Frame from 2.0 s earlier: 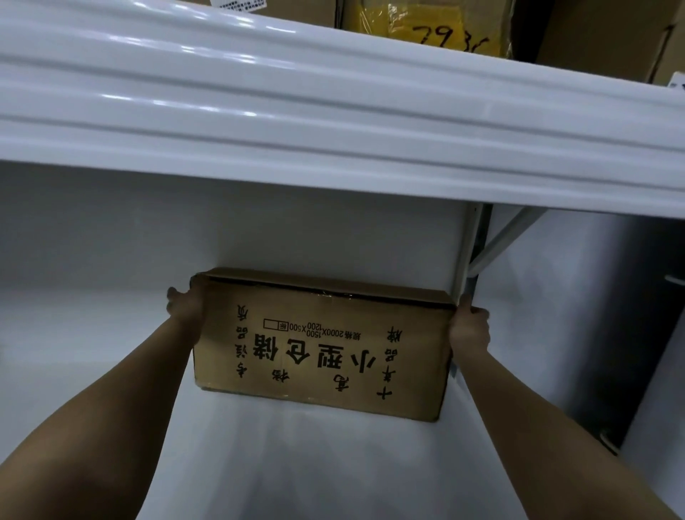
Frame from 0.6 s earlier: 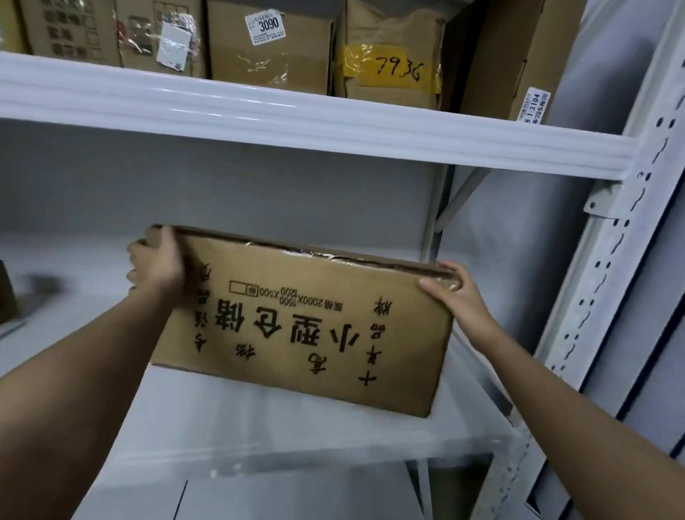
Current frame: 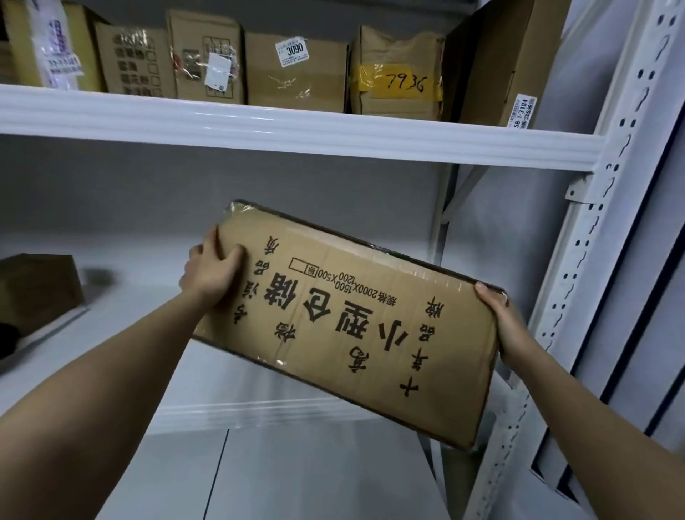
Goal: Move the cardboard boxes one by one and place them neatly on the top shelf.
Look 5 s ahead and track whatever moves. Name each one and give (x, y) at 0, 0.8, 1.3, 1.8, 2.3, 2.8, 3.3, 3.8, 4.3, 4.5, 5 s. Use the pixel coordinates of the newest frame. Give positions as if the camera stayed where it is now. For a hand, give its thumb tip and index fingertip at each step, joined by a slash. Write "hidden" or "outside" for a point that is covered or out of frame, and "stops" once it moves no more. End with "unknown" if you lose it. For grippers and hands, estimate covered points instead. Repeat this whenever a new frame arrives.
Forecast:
long cardboard box with black Chinese print: (345, 322) (337, 310) (339, 311) (342, 333) (324, 335) (336, 327) (374, 312) (425, 339) (594, 375) outside outside
left hand: (240, 243)/(213, 224) (316, 303)/(295, 315) (312, 287)/(294, 291) (298, 292)/(308, 319) (310, 267)/(310, 285) (339, 261)/(337, 280) (349, 242)/(353, 268) (371, 249)/(377, 261) (467, 287)/(432, 283) (485, 309)/(431, 298) (527, 301)/(462, 309)
right hand: (473, 282)/(462, 288) (444, 335)/(431, 355) (417, 342)/(404, 375) (403, 341)/(381, 369) (369, 331)/(385, 315) (307, 396)/(356, 303) (370, 373)/(417, 291) (469, 364)/(559, 283) outside outside unknown

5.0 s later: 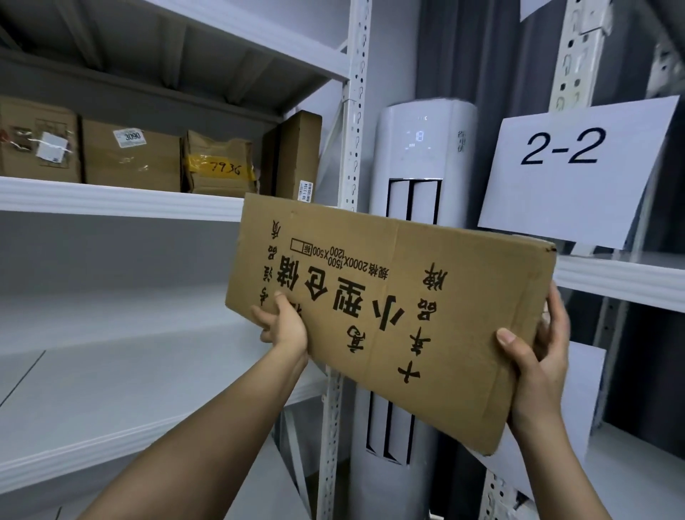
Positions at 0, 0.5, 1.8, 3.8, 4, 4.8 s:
long cardboard box with black Chinese print: (385, 311) (455, 250) (301, 130) (316, 140) (315, 142) (289, 140)
left hand: (274, 292)/(252, 306) (350, 232)/(312, 228) (289, 156)/(279, 168) unknown
right hand: (500, 331)/(547, 278) (562, 292)/(637, 249) (307, 140)/(357, 77) (343, 135)/(373, 88) (340, 142)/(372, 99) (310, 138)/(336, 102)

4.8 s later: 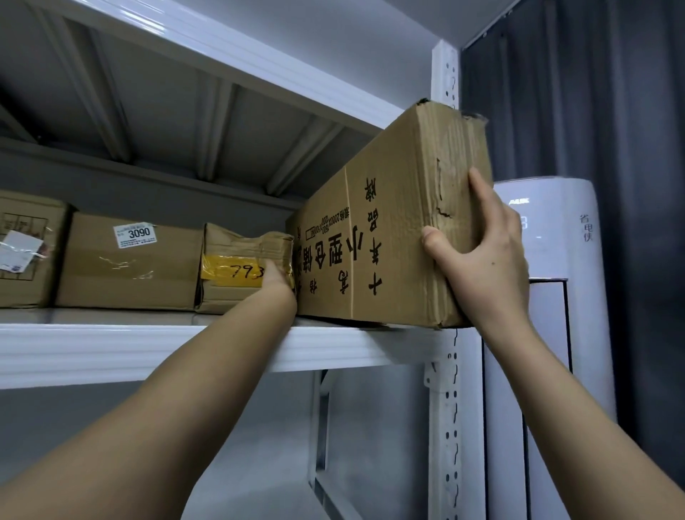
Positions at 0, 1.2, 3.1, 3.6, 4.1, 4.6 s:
long cardboard box with black Chinese print: (385, 231) (339, 251) (366, 255) (364, 252) (373, 252) (366, 251)
left hand: (280, 308)/(287, 279) (285, 310)/(291, 282) (382, 270)/(327, 237) (370, 265)/(326, 249) (340, 295)/(337, 267) (308, 321)/(304, 328)
right hand: (428, 225)/(478, 164) (338, 263)/(386, 225) (382, 290)/(384, 287) (391, 262)/(376, 267) (386, 285)/(394, 268) (364, 311)/(350, 312)

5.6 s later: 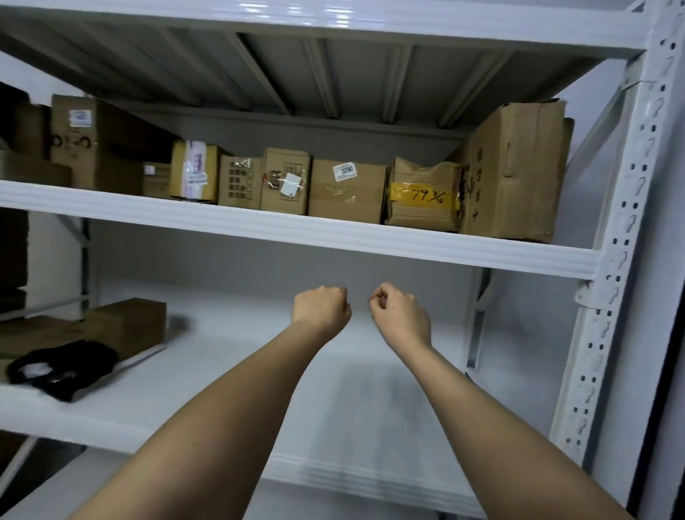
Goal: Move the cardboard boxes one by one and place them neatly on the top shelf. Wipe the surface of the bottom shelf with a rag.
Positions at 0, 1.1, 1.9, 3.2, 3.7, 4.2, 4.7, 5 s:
left hand: (341, 294)/(336, 300) (76, 327)/(75, 336) (50, 318)/(46, 324) (69, 299)/(69, 303) (75, 307)/(74, 309) (76, 319)/(70, 322) (78, 323)/(78, 326) (79, 321)/(78, 324)
right hand: (381, 295)/(378, 300) (123, 315)/(119, 321) (85, 311)/(82, 319) (106, 290)/(101, 294) (97, 300)/(96, 305) (95, 305)/(112, 303) (90, 320)/(87, 322) (85, 318)/(86, 319)

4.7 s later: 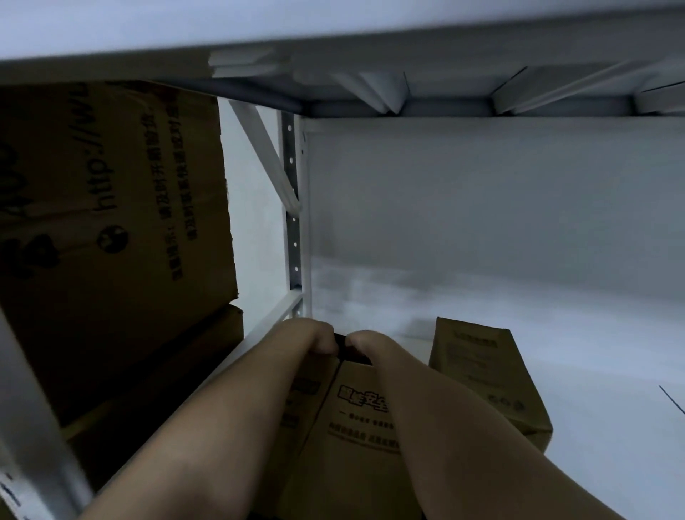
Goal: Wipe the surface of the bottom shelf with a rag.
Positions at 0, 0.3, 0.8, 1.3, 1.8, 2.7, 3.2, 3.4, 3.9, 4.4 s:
dark rag: (346, 350) (346, 348) (348, 345) (352, 349) (360, 302) (614, 289) (625, 352) (623, 373) (608, 402) (582, 420)
left hand: (333, 356)/(322, 353) (334, 351)/(323, 350) (333, 342)/(322, 332) (338, 338)/(328, 331) (341, 298)/(326, 289) (582, 250)/(560, 238) (586, 324)/(576, 321) (578, 334)/(566, 338) (588, 409)/(565, 397) (587, 468)/(551, 430)
right hand: (348, 346)/(350, 355) (351, 351)/(345, 348) (362, 328)/(361, 336) (358, 328)/(361, 339) (358, 267)/(355, 280) (605, 245)/(564, 265) (625, 321)/(635, 311) (584, 369)/(592, 346) (587, 386)/(579, 375) (573, 403)/(546, 384)

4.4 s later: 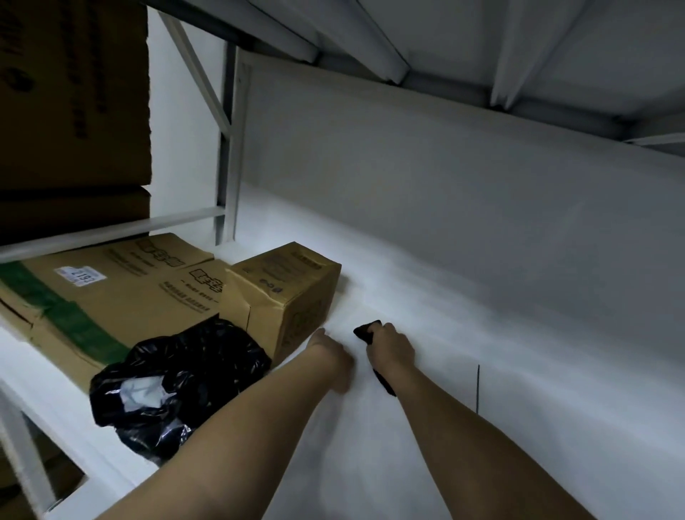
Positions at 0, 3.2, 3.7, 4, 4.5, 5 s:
dark rag: (374, 352) hidden (352, 323) (352, 333) (360, 328) (402, 335)

